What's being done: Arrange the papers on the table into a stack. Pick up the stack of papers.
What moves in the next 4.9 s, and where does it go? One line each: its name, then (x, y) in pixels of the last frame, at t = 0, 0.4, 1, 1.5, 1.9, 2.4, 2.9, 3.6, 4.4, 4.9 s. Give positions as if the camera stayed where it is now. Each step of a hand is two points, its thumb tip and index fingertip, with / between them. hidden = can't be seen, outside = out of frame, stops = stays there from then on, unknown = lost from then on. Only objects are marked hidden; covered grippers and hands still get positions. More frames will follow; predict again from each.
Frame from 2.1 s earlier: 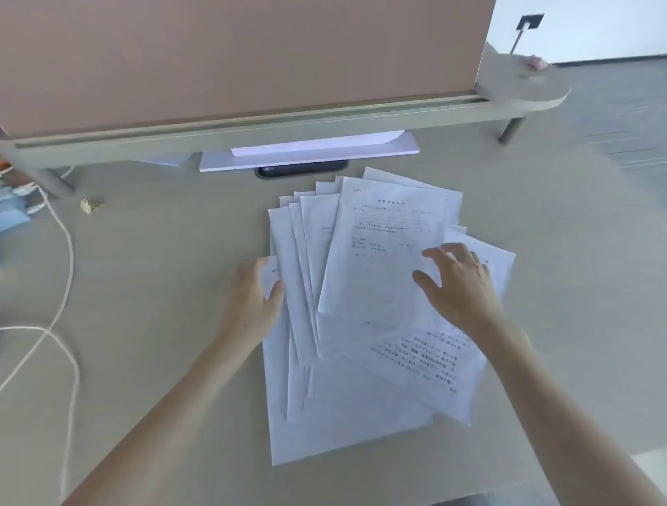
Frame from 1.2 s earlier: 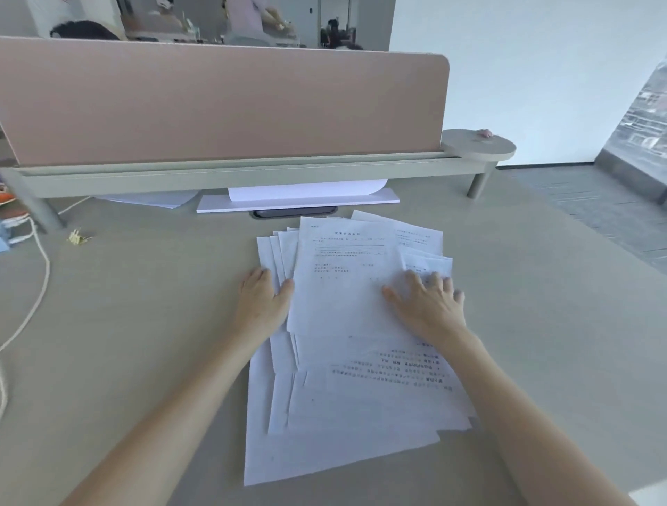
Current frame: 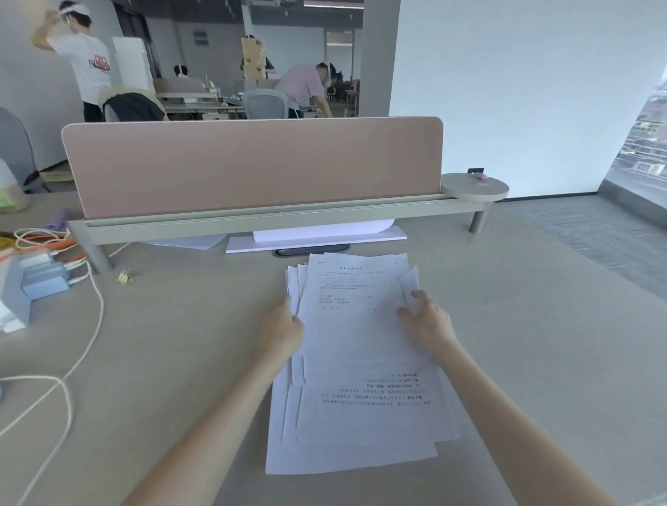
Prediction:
stack of white printed papers: (356, 360) (351, 359) (345, 361) (327, 363) (324, 368) (322, 326) (318, 208) (316, 225) (319, 256) (324, 266)
left hand: (286, 318)/(286, 306) (282, 323)/(296, 308) (279, 313)/(296, 306) (287, 304)/(276, 309) (294, 315)/(281, 309) (283, 288)/(285, 267) (254, 238)/(262, 219) (259, 251)/(264, 234) (276, 234)/(275, 221) (270, 248)/(273, 221)
right hand: (404, 310)/(414, 296) (422, 324)/(418, 319) (417, 321)/(412, 316) (394, 323)/(385, 323) (389, 325)/(384, 330) (366, 296)/(362, 295) (374, 228)/(373, 222) (373, 248)/(367, 220) (358, 218)/(375, 192) (376, 203)/(409, 138)

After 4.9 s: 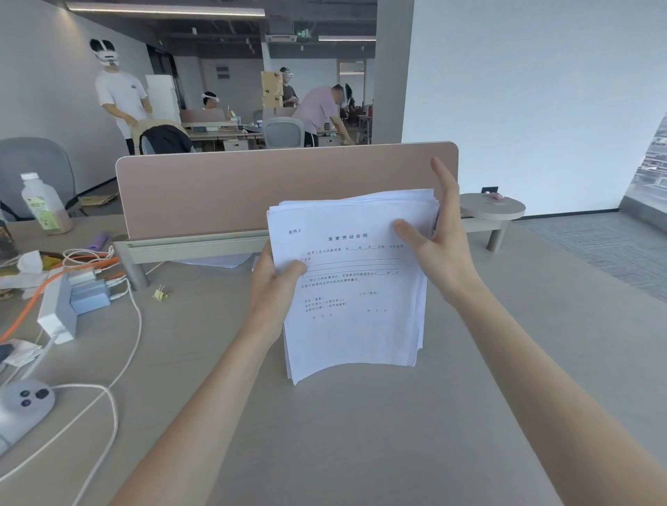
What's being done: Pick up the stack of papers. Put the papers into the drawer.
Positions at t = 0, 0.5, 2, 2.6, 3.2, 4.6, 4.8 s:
stack of white printed papers: (353, 282) (355, 283) (356, 291) (439, 326) outside outside outside
left hand: (302, 265)/(306, 240) (307, 284)/(313, 259) (330, 303)/(332, 307) (374, 317)/(375, 317) outside outside outside
right hand: (401, 223)/(431, 165) (405, 227)/(414, 198) (398, 308)/(398, 304) (499, 340)/(496, 348) outside outside outside

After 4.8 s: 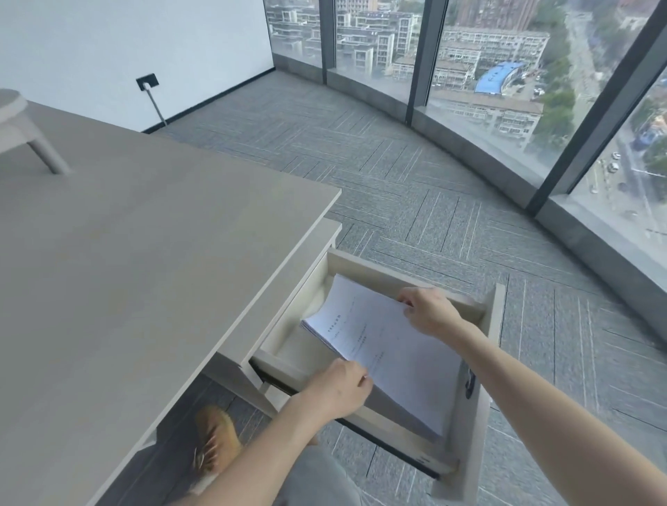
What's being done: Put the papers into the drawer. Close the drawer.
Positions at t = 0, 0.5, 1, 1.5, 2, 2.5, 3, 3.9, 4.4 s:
stack of white printed papers: (388, 347) (373, 356) (385, 364) (385, 364) (385, 364) (385, 364) (385, 364) hidden hidden
light wooden drawer: (377, 367) (377, 367) (377, 367) (377, 367) (377, 371) (347, 359) (324, 343) (300, 321) (297, 306)
left hand: (366, 375)/(352, 392) (368, 384)/(354, 390) (351, 323)/(338, 327) (299, 269)/(309, 244) (287, 287)/(289, 231) (289, 287)/(290, 231) (285, 285)/(289, 231) (279, 270)/(287, 229) (280, 271)/(286, 229)
right hand: (413, 308)/(400, 304) (410, 316)/(410, 317) (420, 311)/(422, 301) (508, 366)/(506, 333) (485, 387)/(474, 333) (440, 369)/(440, 312) (383, 345)/(396, 298) (317, 318)/(338, 276) (301, 309)/(319, 270)

